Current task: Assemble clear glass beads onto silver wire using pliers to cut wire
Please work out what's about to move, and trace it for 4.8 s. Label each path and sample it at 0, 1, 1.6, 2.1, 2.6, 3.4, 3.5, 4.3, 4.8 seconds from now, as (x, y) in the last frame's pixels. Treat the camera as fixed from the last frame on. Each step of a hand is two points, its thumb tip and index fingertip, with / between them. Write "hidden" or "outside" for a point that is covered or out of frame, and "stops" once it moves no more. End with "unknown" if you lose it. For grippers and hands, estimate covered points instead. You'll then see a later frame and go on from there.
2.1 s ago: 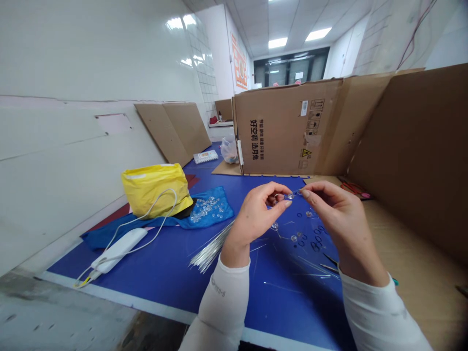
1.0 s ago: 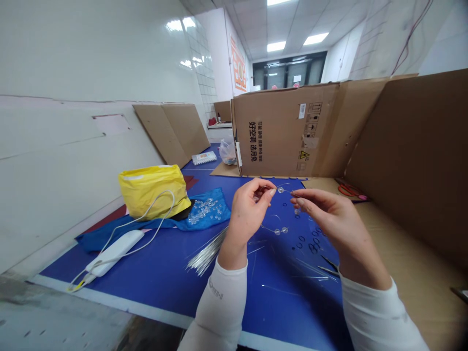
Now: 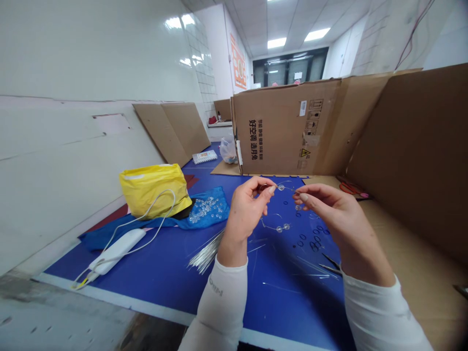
silver wire chain with clear glass beads: (282, 208) (284, 210) (285, 200) (285, 202) (283, 202) (282, 202) (282, 202) (280, 200) (279, 198)
left hand: (276, 188)/(275, 187) (274, 182)/(276, 185) (271, 186)/(269, 187) (277, 185)/(270, 189) (273, 184)/(267, 188) (271, 183)/(267, 188) (271, 183)/(267, 188) (267, 180)/(264, 188) (265, 179)/(263, 187)
right hand: (298, 195)/(296, 193) (299, 193)/(297, 194) (307, 189)/(305, 188) (304, 189)/(304, 188) (304, 189)/(304, 192) (303, 189)/(303, 193) (303, 189)/(304, 193) (303, 193)/(303, 188) (304, 189)/(307, 186)

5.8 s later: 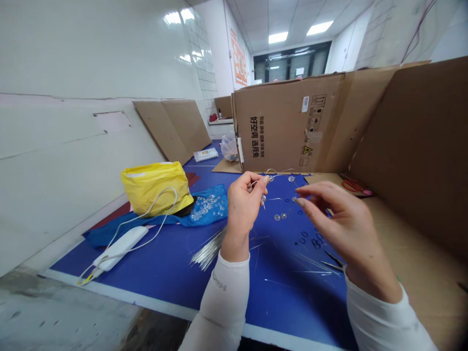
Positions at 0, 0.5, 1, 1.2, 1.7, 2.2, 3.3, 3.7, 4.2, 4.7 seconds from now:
silver wire chain with clear glass beads: (280, 194) (280, 187) (282, 194) (280, 194) (282, 195) (282, 195) (278, 200) (279, 204) (277, 201) (281, 204)
short silver wire piece: hidden hidden hidden hidden hidden hidden (308, 257) (311, 242) (306, 203) (298, 195)
right hand: (300, 199)/(296, 193) (281, 218)/(273, 219) (303, 194)/(305, 195) (315, 188)/(314, 193) (310, 188)/(310, 194) (313, 184)/(307, 189) (318, 268)/(317, 274) (317, 252)/(312, 247) (307, 210)/(307, 209) (299, 196)/(298, 195)

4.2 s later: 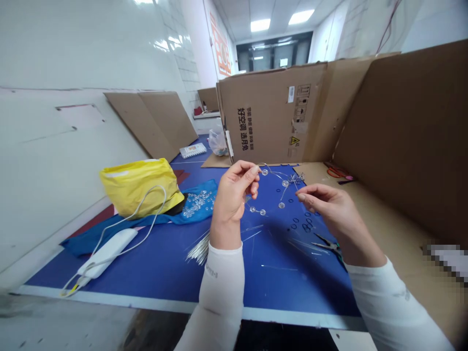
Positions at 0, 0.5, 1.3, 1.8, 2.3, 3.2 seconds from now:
silver wire chain with clear glass beads: (269, 189) (273, 192) (274, 187) (273, 187) (274, 207) (287, 206)
short silver wire piece: (296, 190) (288, 182) (300, 179) (307, 196) (297, 179) (286, 187)
left hand: (263, 167)/(257, 172) (268, 168)/(261, 174) (262, 163)/(257, 169) (260, 162)/(255, 170) (271, 164)/(270, 182) (288, 175)/(283, 180)
right hand: (297, 196)/(297, 195) (289, 183)/(288, 183) (301, 182)/(302, 181) (303, 181)/(299, 184) (298, 183)/(298, 186) (291, 194)/(292, 199)

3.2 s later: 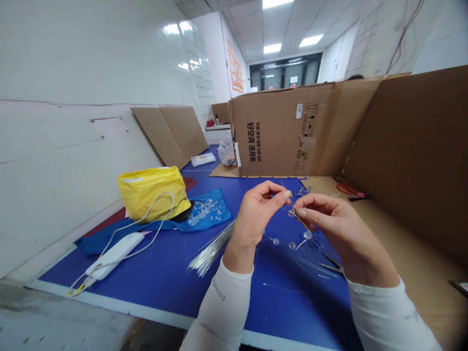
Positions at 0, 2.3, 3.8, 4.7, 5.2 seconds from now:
silver wire chain with clear glass beads: (291, 222) (279, 213) stops
green-handled pliers: (339, 269) (336, 191) (320, 200) (316, 202) (316, 202)
left hand: (293, 190)/(288, 195) (285, 187)/(284, 186) (281, 188)/(283, 184) (280, 187)/(280, 186) (278, 188)/(277, 188)
right hand: (296, 210)/(297, 215) (328, 210)/(319, 192) (312, 205)/(305, 195) (308, 208)/(301, 197) (308, 206)/(301, 198)

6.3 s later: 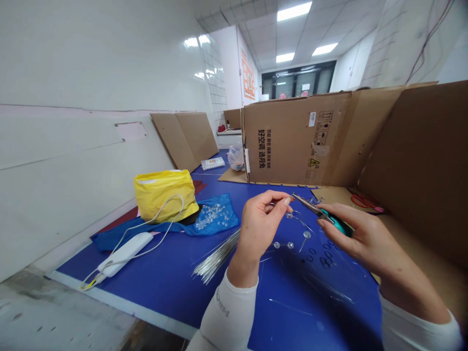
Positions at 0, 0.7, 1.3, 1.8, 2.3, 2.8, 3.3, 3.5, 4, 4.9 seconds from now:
green-handled pliers: (329, 218) (331, 218) (331, 217) (331, 218) (331, 217) (328, 212) (325, 210) (325, 209) (321, 227) (323, 234)
left hand: (291, 198)/(292, 199) (292, 200)/(294, 197) (292, 199)/(294, 196) (291, 199)/(293, 197) (293, 200)/(293, 196) (289, 198)/(290, 196) (287, 199)/(288, 201) (286, 198)/(287, 199) (284, 198)/(292, 195) (292, 207)/(304, 207)
right hand: (319, 222)/(310, 211) (320, 221)/(312, 210) (322, 223)/(312, 210) (322, 222)/(315, 208) (323, 222)/(317, 209) (320, 213)/(321, 198) (321, 210)/(323, 194) (318, 211)/(320, 193) (314, 229)/(301, 227) (323, 239)/(310, 242)

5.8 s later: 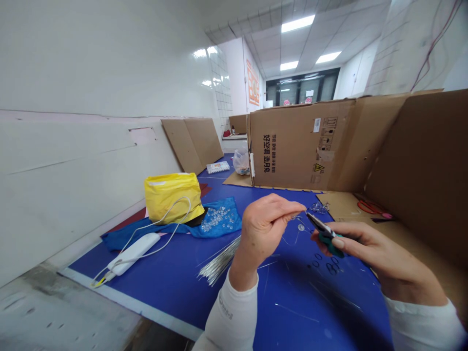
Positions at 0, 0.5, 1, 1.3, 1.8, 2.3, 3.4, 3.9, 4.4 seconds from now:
silver wire chain with clear glass beads: (295, 226) (295, 225) (295, 228) (298, 230) (298, 231) (297, 233) (300, 244) (301, 243) (304, 240)
green-handled pliers: (328, 237) (328, 235) (332, 230) (335, 226) (336, 223) (334, 220) (348, 215) (363, 237) (379, 260)
left hand: (298, 209)/(310, 209) (298, 210)/(310, 210) (296, 207)/(305, 207) (297, 205)/(303, 204) (295, 204)/(301, 204) (294, 203)/(298, 202) (296, 204)/(298, 207) (296, 203)/(296, 205) (300, 202)/(301, 204)
right hand: (328, 241)/(316, 245) (325, 242)/(313, 243) (323, 233)/(312, 229) (327, 231)/(316, 222) (328, 227)/(321, 220) (327, 226)/(320, 214) (341, 216)/(346, 221) unknown

